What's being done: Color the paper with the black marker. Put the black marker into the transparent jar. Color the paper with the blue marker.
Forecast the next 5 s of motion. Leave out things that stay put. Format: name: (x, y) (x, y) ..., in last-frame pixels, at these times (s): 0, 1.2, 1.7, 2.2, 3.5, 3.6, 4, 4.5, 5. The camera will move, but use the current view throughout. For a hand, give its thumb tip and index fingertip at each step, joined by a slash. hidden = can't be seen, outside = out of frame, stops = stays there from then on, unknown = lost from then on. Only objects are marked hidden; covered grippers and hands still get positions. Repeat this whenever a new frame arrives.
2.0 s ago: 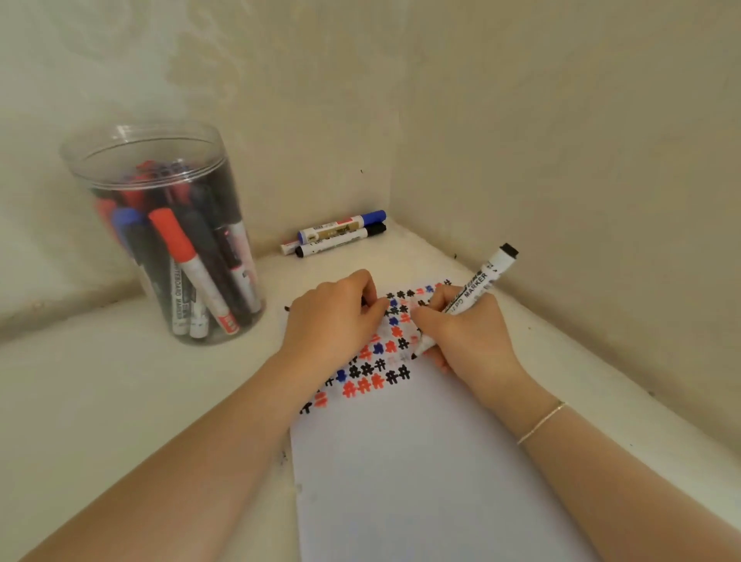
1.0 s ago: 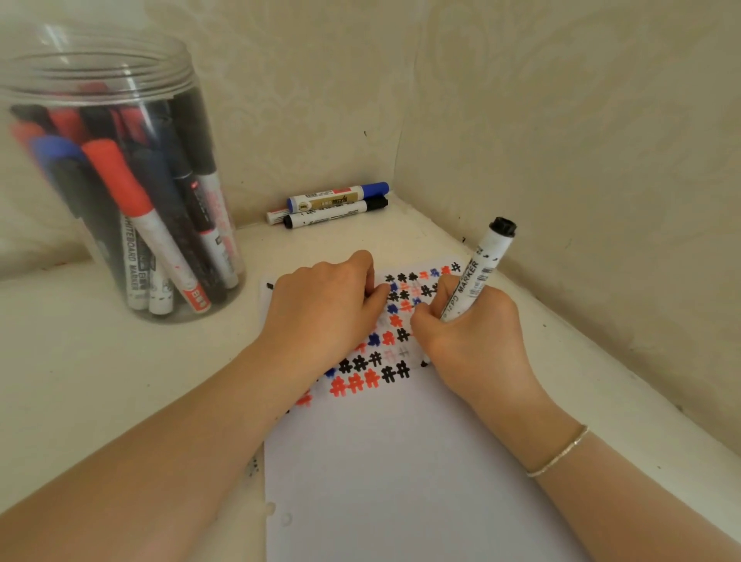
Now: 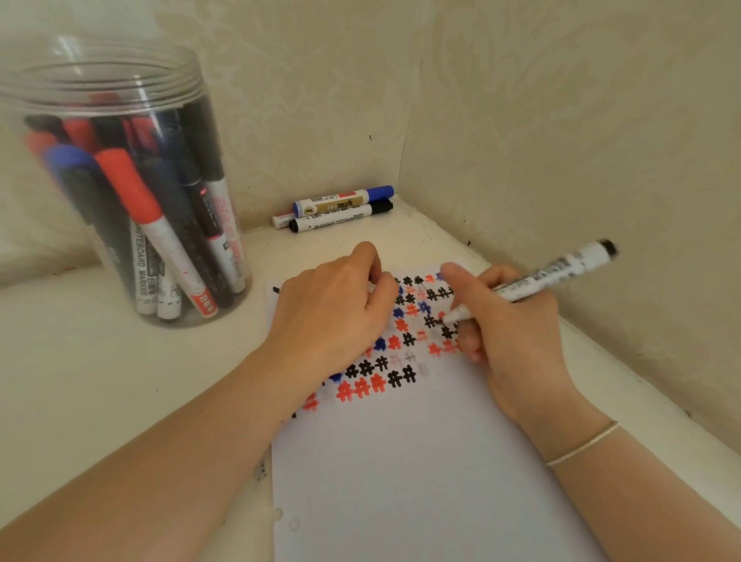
white marker with black ends: (527, 285) (449, 287) (421, 303) (382, 294) outside outside outside outside outside
blue marker with gold label: (344, 200) (344, 200) (344, 200) (344, 200) (273, 81) (264, 77) (186, 97) (195, 109) (215, 78)
transparent jar of markers: (141, 189) (141, 189) (141, 189) (141, 189) (141, 189) (141, 189) (88, 185) (97, 214) (94, 187)
black marker cap: hidden (364, 282) hidden hidden outside outside hidden outside outside
blue marker cap: (381, 193) (381, 193) (381, 193) (381, 193) (309, 176) (299, 174) hidden hidden hidden
left hand: (387, 264)/(380, 275) (419, 254)/(408, 309) (397, 248)/(379, 319) (376, 244)/(361, 296) outside outside unknown
right hand: (440, 268)/(467, 297) (465, 256)/(456, 314) (430, 270)/(446, 335) (371, 270)/(392, 311) (254, 84)/(255, 90) (192, 16)/(210, 46) (143, 92)/(93, 72) (165, 112)/(62, 45) (179, 106)/outside

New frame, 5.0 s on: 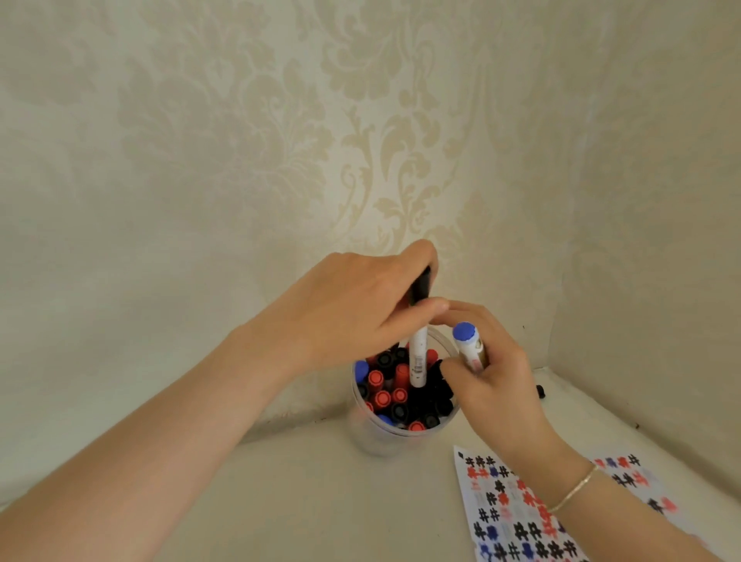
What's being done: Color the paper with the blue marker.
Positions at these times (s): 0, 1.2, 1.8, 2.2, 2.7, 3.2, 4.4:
white marker with black ends: (419, 328) (430, 333) (423, 360) (417, 362) hidden hidden hidden
blue marker with gold label: (476, 357) (468, 356) (459, 335) (489, 352) (447, 326) (484, 331) (648, 437)
transparent jar of markers: (397, 396) (398, 388) (400, 386) (395, 386) (388, 389) (389, 383) (389, 383)
black marker cap: (420, 285) (448, 285) (432, 335) (426, 340) hidden hidden hidden
blue marker cap: hidden (488, 406) (490, 407) (491, 407) (479, 390) (469, 376) (587, 473)
left hand: (448, 297)/(424, 286) (438, 443)/(379, 403) (454, 399)/(388, 401) (441, 368)/(397, 363) (404, 325)/(393, 334) (392, 299)/(373, 327) (632, 445)/(639, 476)
right hand: (448, 361)/(419, 321) (405, 357)/(405, 338) (411, 343)/(418, 324) (444, 334)/(438, 321) (431, 326)/(435, 344) (455, 309)/(437, 302) (584, 421)/(605, 434)

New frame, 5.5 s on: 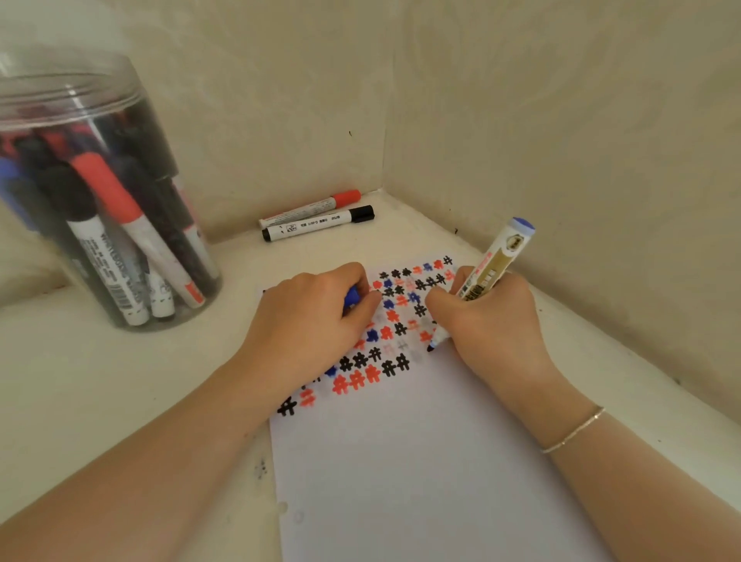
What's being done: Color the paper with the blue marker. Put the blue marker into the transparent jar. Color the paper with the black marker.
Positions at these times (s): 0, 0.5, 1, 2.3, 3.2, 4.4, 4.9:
blue marker with gold label: (482, 282) (476, 283) (487, 279) (437, 277) (299, 80) outside (49, 102)
transparent jar of markers: (102, 197) (102, 197) (102, 197) (102, 197) (102, 197) (47, 214) (31, 187)
blue marker cap: (352, 299) (352, 298) (353, 298) (376, 288) (231, 78) outside (52, 48)
left hand: (383, 285)/(367, 294) (381, 288)/(365, 296) (383, 287)/(367, 294) (402, 292)/(419, 273) outside outside (82, 95)/(103, 43)
right hand: (434, 291)/(467, 308) (432, 294)/(469, 309) (437, 294)/(462, 308) (478, 226)/(430, 264) (369, 82)/(379, 115) (133, 144)/(55, 118) (106, 97)/(25, 49)

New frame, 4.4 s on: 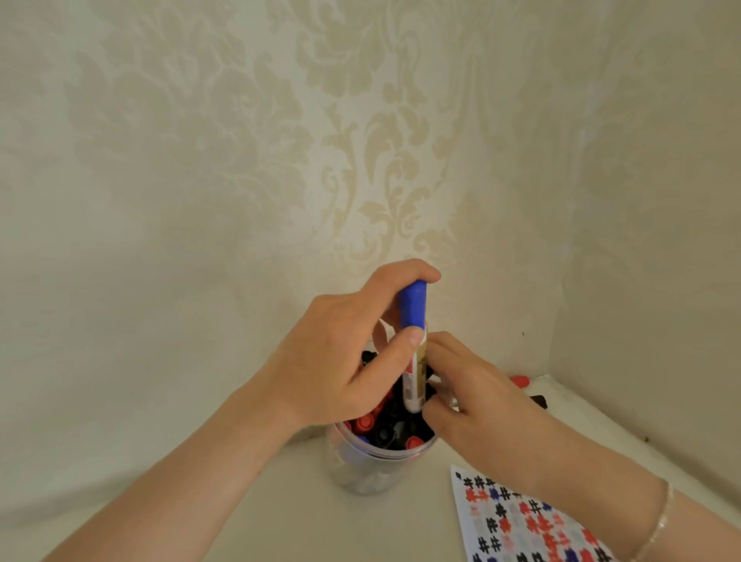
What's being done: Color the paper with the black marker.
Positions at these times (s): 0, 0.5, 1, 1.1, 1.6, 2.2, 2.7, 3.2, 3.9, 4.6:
blue marker with gold label: (413, 346) (404, 378) (375, 394) (374, 395) hidden hidden hidden hidden hidden hidden
white marker with black ends: (533, 403) (533, 403) (533, 403) (533, 403) (533, 403) (521, 336) (599, 408) (725, 444) (719, 527) (718, 523)
transparent jar of markers: (376, 426) (380, 416) (375, 406) stops
blue marker cap: (412, 304) (411, 353) (374, 352) (371, 355) hidden hidden hidden hidden hidden hidden
black marker cap: (538, 402) (538, 402) (538, 402) (538, 402) (538, 402) (491, 379) (508, 412) (529, 451) (577, 517) (579, 517)
left hand: (421, 325)/(440, 275) (418, 374)/(434, 350) (389, 328)/(391, 344) (387, 339)/(396, 347) (387, 359)/(370, 373) (457, 307)/(435, 323) (586, 434)/(608, 468) (610, 452)/(574, 465) (643, 538)/(602, 521) (642, 538)/(604, 522)
right hand: (427, 391)/(397, 379) (416, 363)/(384, 339) (389, 330)/(390, 301) (395, 322)/(405, 297) (432, 323)/(419, 330) (503, 338)/(512, 332) (527, 403)/(553, 420) (626, 419)/(635, 428) (660, 529)/(690, 549) (660, 527)/(693, 552)

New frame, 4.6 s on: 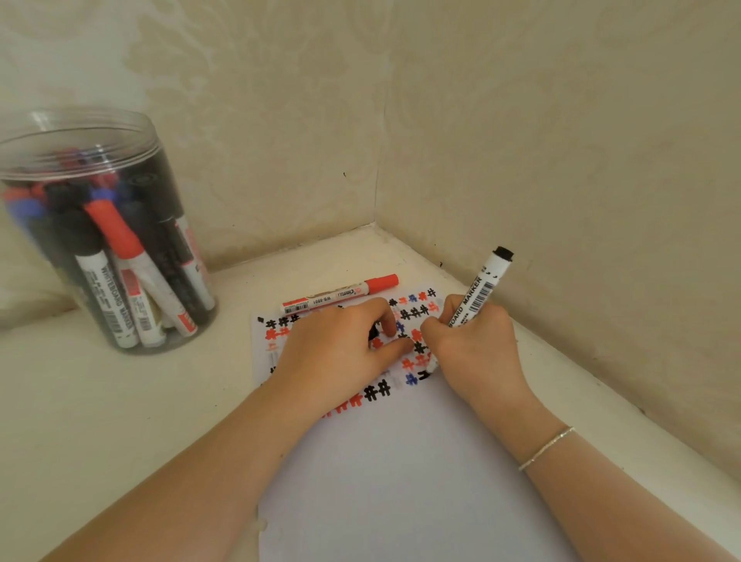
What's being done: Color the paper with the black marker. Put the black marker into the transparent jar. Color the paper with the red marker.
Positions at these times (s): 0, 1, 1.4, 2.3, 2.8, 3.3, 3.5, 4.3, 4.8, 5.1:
white marker with black ends: (469, 308) (476, 306) (501, 303) (432, 310) (369, 326) (385, 317) (392, 240) outside hidden hidden
red and white marker: (340, 295) (340, 295) (340, 295) (340, 295) (340, 295) (340, 295) (340, 295) (233, 144) (182, 171) (164, 173)
transparent jar of markers: (110, 234) (110, 234) (110, 234) (110, 234) (110, 234) (110, 234) (110, 234) (110, 234) (87, 251) (58, 250)
black marker cap: (374, 333) (373, 331) (375, 311) (377, 325) (354, 317) (331, 308) (345, 228) hidden hidden hidden
red marker cap: (382, 283) (382, 283) (382, 283) (382, 283) (382, 283) (382, 283) (382, 283) (246, 198) hidden hidden
left hand: (416, 334)/(391, 330) (415, 334)/(390, 329) (387, 312)/(402, 309) (417, 324)/(417, 332) (350, 264)/(364, 315) (378, 282)/(379, 301) (378, 235)/(368, 220) outside outside outside
right hand: (431, 323)/(447, 333) (430, 316)/(452, 329) (473, 272)/(466, 288) (463, 270)/(448, 285) (402, 293)/(426, 339) (416, 285)/(434, 333) (444, 221)/(441, 281) (138, 74)/(169, 108) (141, 166)/(126, 186) (126, 172)/(20, 127)

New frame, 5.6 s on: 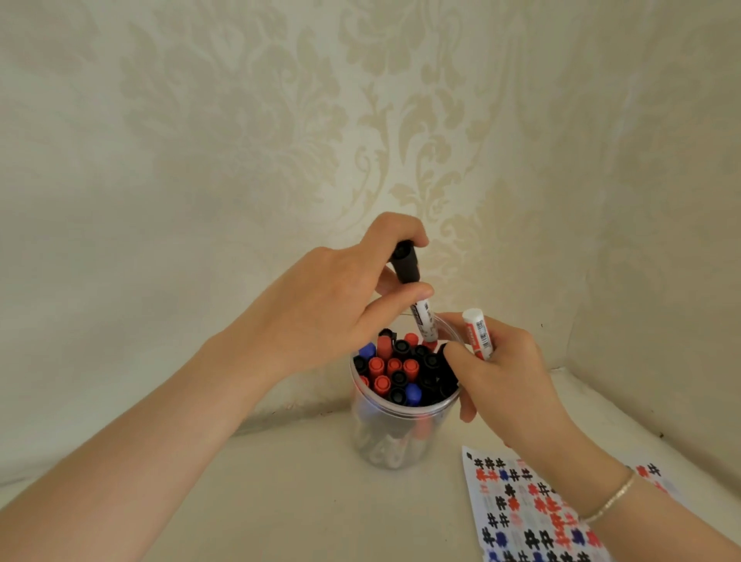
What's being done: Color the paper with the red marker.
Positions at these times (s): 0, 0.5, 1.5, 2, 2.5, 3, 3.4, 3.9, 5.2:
red and white marker: (482, 343) (466, 340) (464, 359) (495, 324) (590, 392) (616, 409) (612, 422) outside outside
transparent jar of markers: (402, 392) (393, 392) (392, 388) (387, 377) stops
red marker cap: hidden hidden (482, 425) (474, 370) hidden hidden hidden (542, 465) (589, 506)
left hand: (435, 286)/(428, 240) (430, 273)/(441, 242) (415, 320)/(388, 327) (414, 272)/(414, 278) (566, 410)/(570, 429) (586, 427)/(610, 448) (584, 443)/(597, 472) (597, 478)/(591, 491) (627, 523)/(643, 532)
right hand: (453, 345)/(423, 332) (434, 343)/(415, 339) (429, 327)/(420, 333) (480, 259)/(455, 296) (544, 355)/(552, 393) (543, 400)/(567, 420) (537, 416)/(559, 431) (644, 444)/(661, 445) (684, 521)/(704, 536)

